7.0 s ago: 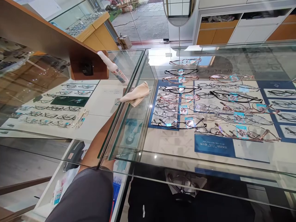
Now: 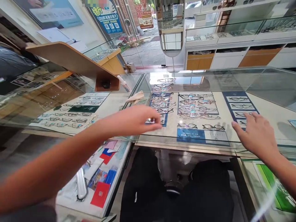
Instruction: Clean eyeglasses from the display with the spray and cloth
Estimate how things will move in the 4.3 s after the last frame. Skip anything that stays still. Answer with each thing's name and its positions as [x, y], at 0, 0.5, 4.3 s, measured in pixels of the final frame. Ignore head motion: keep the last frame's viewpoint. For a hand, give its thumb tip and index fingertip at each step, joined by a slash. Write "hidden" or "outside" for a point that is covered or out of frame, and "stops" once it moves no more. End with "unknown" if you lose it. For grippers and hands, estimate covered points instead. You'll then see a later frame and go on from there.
left hand: [160, 128]/[157, 130] [194, 98]/[192, 99] unknown

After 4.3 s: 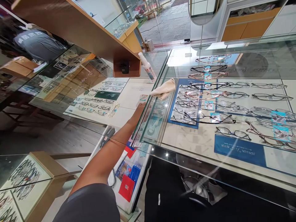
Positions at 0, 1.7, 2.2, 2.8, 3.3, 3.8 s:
copper-frame eyeglasses: [277, 134] [277, 134] [277, 134] [277, 134] [277, 134] [289, 129]

